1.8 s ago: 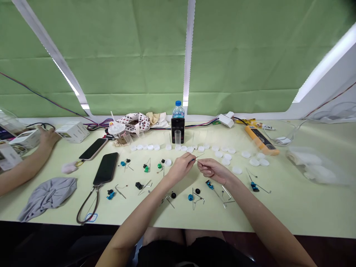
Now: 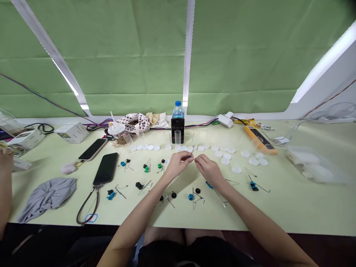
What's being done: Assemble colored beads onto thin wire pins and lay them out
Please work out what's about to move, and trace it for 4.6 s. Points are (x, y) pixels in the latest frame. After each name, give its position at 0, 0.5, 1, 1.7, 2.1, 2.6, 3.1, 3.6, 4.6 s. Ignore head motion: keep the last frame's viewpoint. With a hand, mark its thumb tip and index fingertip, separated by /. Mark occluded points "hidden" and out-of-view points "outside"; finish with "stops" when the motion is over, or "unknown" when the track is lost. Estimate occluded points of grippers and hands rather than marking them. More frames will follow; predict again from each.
thin wire pin: hidden (196, 155) (195, 159) (194, 165) hidden hidden hidden hidden hidden
right hand: (199, 162)/(195, 163) (200, 156)/(199, 157) (196, 162)/(191, 159) (194, 162)/(195, 163) (198, 160)/(197, 159) (197, 160)/(197, 162) (198, 161)/(196, 164) (199, 166)/(196, 169) (198, 158)/(198, 160)

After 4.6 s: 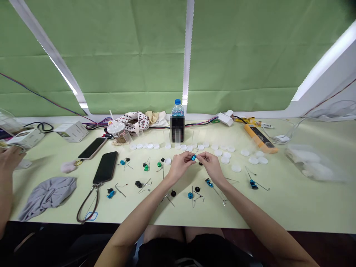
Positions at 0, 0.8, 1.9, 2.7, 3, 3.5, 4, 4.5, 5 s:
blue bead on wire pin: (194, 158) (189, 153) (185, 154) (185, 155) (186, 158) (191, 162) (190, 163) (189, 160) (191, 163)
thin wire pin: hidden (199, 153) (200, 167) (199, 167) (199, 167) hidden hidden hidden hidden
left hand: (196, 162)/(197, 157) (190, 154)/(191, 152) (185, 156)/(187, 153) (186, 158)/(187, 154) (189, 163)/(188, 156) (194, 167)/(194, 162) (192, 159)/(192, 160) (189, 156)/(188, 158) (192, 161)/(192, 160)
right hand: (198, 156)/(197, 159) (201, 155)/(198, 153) (204, 162)/(204, 165) (206, 159)/(201, 155) (203, 160)/(202, 159) (195, 159)/(195, 161) (195, 160)/(193, 163) stops

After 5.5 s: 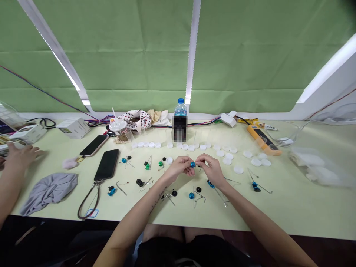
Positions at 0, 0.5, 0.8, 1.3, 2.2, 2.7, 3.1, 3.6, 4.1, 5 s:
blue bead on wire pin: (193, 165) (198, 162) (197, 163) (197, 160) (193, 164) (193, 165) (198, 159) (199, 160) (196, 162) (194, 163)
left hand: (195, 162)/(194, 167) (198, 163)/(202, 168) (202, 168)/(204, 171) (196, 159)/(199, 161) (195, 161)/(192, 171) (194, 163)/(190, 171) (201, 164)/(197, 158) (200, 162)/(199, 158) (196, 157)/(198, 167) (194, 165)/(195, 171)
right hand: (197, 162)/(197, 164) (202, 158)/(201, 160) (204, 159)/(201, 162) (204, 160)/(199, 161) (199, 160)/(196, 161) (197, 162)/(196, 163) (203, 158)/(201, 159) (205, 158)/(203, 160) (202, 161)/(200, 163) (199, 162)/(198, 162)

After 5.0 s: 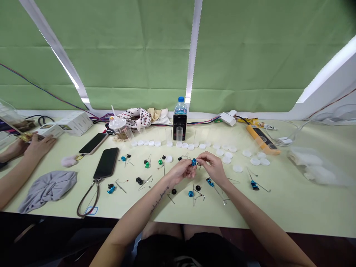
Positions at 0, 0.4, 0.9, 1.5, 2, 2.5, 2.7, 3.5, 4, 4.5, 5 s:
left hand: (194, 163)/(195, 170) (200, 161)/(199, 157) (195, 155)/(195, 158) (197, 159)/(198, 165) (195, 164)/(196, 168) (195, 157)/(198, 161) (199, 165)/(199, 157) (193, 155)/(193, 161) (196, 164)/(195, 158) stops
right hand: (199, 160)/(198, 161) (202, 156)/(201, 157) (201, 160)/(198, 162) (201, 160)/(199, 162) (200, 161)/(194, 162) (202, 158)/(200, 159) (202, 158)/(200, 159) (205, 158)/(201, 157) (214, 165)/(209, 167) (209, 154)/(206, 152) (204, 156)/(202, 158)

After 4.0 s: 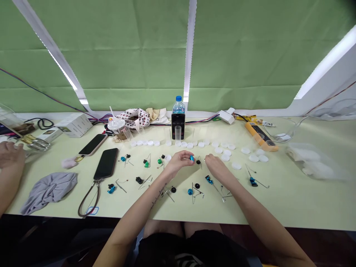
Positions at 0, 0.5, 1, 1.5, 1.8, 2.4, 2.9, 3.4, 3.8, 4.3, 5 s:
left hand: (194, 162)/(193, 156) (195, 160)/(194, 158) (194, 160)/(194, 157) (194, 160)/(193, 157) (195, 159)/(194, 159) (192, 159)/(192, 161) (188, 157)/(190, 160) (189, 158)/(189, 160) (192, 157)/(194, 158) (202, 156)/(203, 158) (199, 154)/(201, 154)
right hand: (213, 163)/(208, 165) (206, 152)/(204, 150) (202, 154)/(201, 156) (201, 155)/(200, 158) (201, 157)/(198, 158) (199, 157)/(198, 159) (198, 157)/(196, 156) (199, 160)/(194, 160) (209, 158)/(209, 161) (214, 157)/(214, 160) (211, 158)/(211, 160)

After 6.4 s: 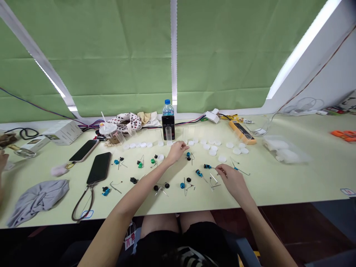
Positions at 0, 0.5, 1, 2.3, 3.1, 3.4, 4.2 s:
blue and black beads on wire pin: (199, 173) (199, 173) hidden (186, 169) (179, 172) (179, 172) (180, 176)
short hooked wire pin: (216, 185) (216, 185) (216, 185) (203, 179) (184, 169) (183, 170) (181, 174)
left hand: (190, 148)/(187, 150) (196, 193)/(199, 187) (194, 187)/(201, 177) (188, 174)/(188, 168) (175, 172)/(178, 169) (176, 172)/(180, 169) (175, 176)/(178, 174)
right hand: (219, 171)/(217, 173) (208, 180)/(209, 182) (220, 173)/(219, 176) (206, 181)/(203, 181) (187, 173)/(184, 173) (191, 168)/(189, 170) (188, 172)/(186, 174)

